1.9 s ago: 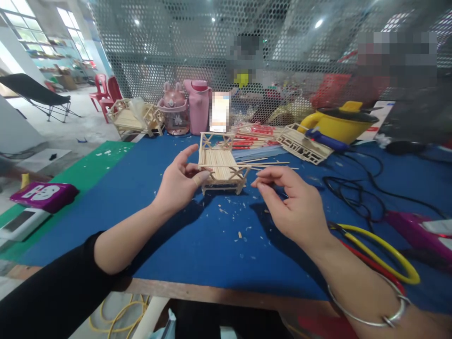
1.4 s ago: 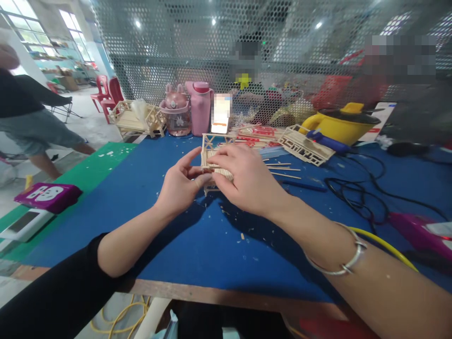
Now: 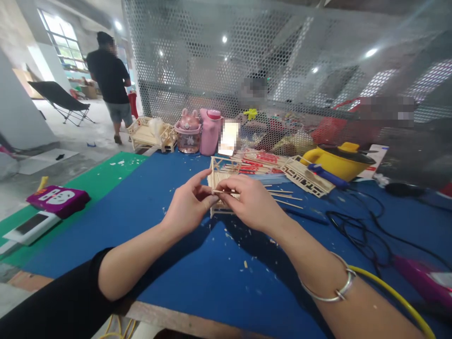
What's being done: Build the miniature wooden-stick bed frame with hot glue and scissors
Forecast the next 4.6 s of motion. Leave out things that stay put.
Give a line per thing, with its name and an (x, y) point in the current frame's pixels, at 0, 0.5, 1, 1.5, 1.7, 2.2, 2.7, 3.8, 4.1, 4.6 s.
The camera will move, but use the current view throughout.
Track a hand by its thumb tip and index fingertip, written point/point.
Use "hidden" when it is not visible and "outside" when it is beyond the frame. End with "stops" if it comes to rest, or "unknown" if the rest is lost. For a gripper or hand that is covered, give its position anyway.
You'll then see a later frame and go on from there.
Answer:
blue hot glue gun: (326, 176) (326, 176) (326, 176) (326, 176) (326, 176) (326, 176) (326, 176) (344, 154) (341, 156) (279, 219)
left hand: (218, 195)/(211, 170) (218, 201)/(212, 169) (209, 197)/(206, 166) (214, 209)/(218, 201) (207, 201)/(213, 190) (269, 267)/(273, 256) (254, 277)/(253, 278) (246, 238)/(251, 240) (202, 170)/(198, 167) (215, 182)/(216, 190)
right hand: (222, 193)/(216, 195) (238, 189)/(221, 175) (271, 152)/(259, 159) (357, 172)/(351, 170) (347, 177)/(339, 179) (273, 258)/(273, 262) (275, 257)/(280, 267) (338, 154)/(339, 163) (335, 165)/(331, 186) (272, 234)/(261, 219)

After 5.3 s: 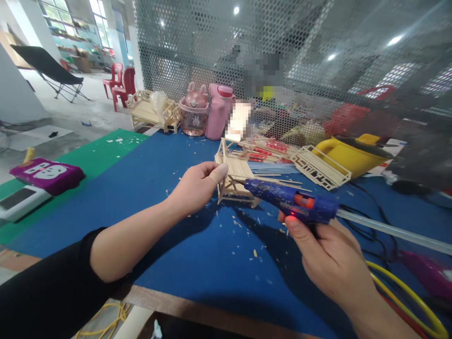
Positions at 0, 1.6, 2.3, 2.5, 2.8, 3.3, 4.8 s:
miniature wooden-stick bed frame: (237, 175) (243, 176) (250, 194) (255, 192) (255, 199) (257, 221) (259, 220)
blue hot glue gun: (295, 202) (410, 183) (330, 164) (366, 158) (383, 168) hidden (373, 218)
left hand: (228, 164)/(229, 175) (226, 197)/(232, 186) (230, 186)/(227, 163) (228, 176)/(226, 165) (243, 178)/(230, 175) (242, 189)/(232, 186) (245, 190)/(235, 184)
right hand: (287, 218)/(277, 218) (376, 192)/(345, 198) (316, 170)/(297, 187) (353, 166)/(323, 192) (332, 179)/(295, 205) unknown

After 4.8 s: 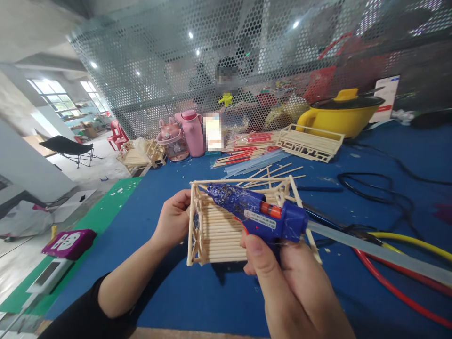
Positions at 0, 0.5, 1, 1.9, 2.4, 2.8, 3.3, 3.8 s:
miniature wooden-stick bed frame: (230, 231) (241, 209) (220, 190) (209, 178) (221, 185) stops
blue hot glue gun: (261, 216) (307, 154) (329, 125) (328, 136) stops
small wooden stick cross: hidden hidden hidden hidden (167, 214) (167, 214) (174, 214) (223, 260)
left hand: (210, 206)/(204, 202) (206, 200)/(200, 194) (190, 189)/(187, 186) (198, 195)/(192, 192) (213, 213)/(207, 206) (154, 187)/(156, 185) (180, 219)/(185, 221) (229, 243)/(227, 265)

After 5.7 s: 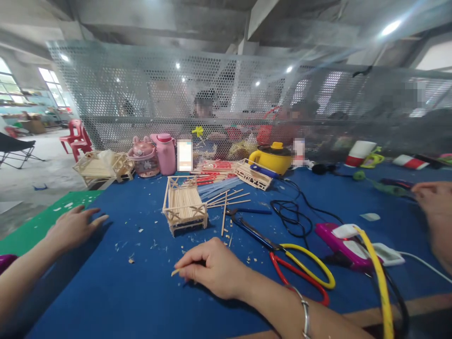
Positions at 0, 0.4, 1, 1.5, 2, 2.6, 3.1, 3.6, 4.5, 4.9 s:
blue-handled cutting pliers: (246, 211) (246, 211) (246, 211) (239, 214) (235, 192) (234, 244) (227, 250) (224, 255) (220, 279) (246, 240)
short wooden stick piece: (175, 272) (192, 228) (194, 238) (199, 246) (207, 255) (221, 322) (203, 246) (203, 251) (202, 254) (210, 263)
left hand: (107, 211)/(105, 210) (187, 230)/(193, 225) (201, 233)/(199, 240) (207, 248)/(206, 246) (209, 259)/(213, 259) (222, 328)/(231, 323) (207, 252)/(208, 251) (206, 256)/(205, 261) (205, 255)/(208, 276) (210, 266)/(216, 274)
right hand: (180, 272)/(174, 270) (197, 229)/(189, 234) (241, 211)/(236, 210) (251, 207)/(246, 207) (250, 204)/(252, 202) (233, 289)/(225, 225) (259, 297)/(229, 242) (260, 301)/(227, 247) (234, 311)/(212, 289) (262, 276)/(236, 238)

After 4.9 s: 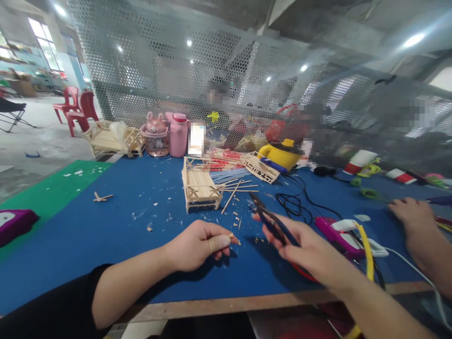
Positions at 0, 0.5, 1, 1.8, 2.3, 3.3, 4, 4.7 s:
red and yellow handled scissors: (286, 240) (286, 240) (286, 240) (286, 240) (280, 233) hidden (249, 246) (254, 252)
blue-handled cutting pliers: (270, 219) hidden hidden (252, 200) stops
short wooden stick piece: (232, 236) (223, 218) (222, 223) (224, 227) (222, 218) (226, 219) (225, 229) (227, 232)
left hand: (236, 238)/(236, 247) (226, 223)/(212, 223) (226, 230)/(222, 221) (229, 232)/(222, 235) (231, 219)/(225, 230) (227, 217)/(226, 238) (225, 232)/(224, 250) (230, 234)/(234, 255)
right hand: (279, 252)/(254, 219) (242, 203)/(243, 206) (245, 207)/(241, 202) (265, 221)/(272, 200) (258, 205)/(261, 192) unknown

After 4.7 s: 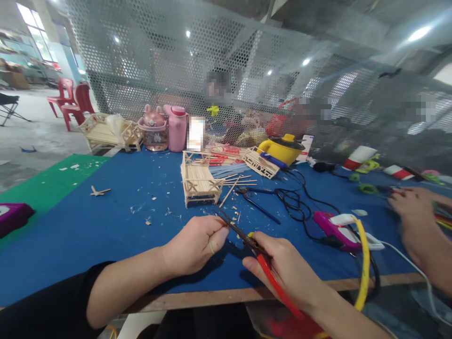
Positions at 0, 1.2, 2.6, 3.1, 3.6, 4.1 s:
red and yellow handled scissors: (253, 245) (249, 244) (252, 226) stops
short wooden stick piece: (226, 225) (236, 239) (208, 197) (205, 169) (197, 180) (195, 180)
left hand: (229, 227)/(233, 248) (234, 242)/(232, 253) (208, 201)/(205, 212) (185, 187)/(177, 171) (194, 188)/(182, 162) (195, 184)/(183, 161)
right hand: (242, 257)/(254, 260) (240, 247)/(254, 258) (207, 195)/(206, 200) (207, 167)/(207, 170) (199, 174)/(200, 179) (198, 175)/(199, 181)

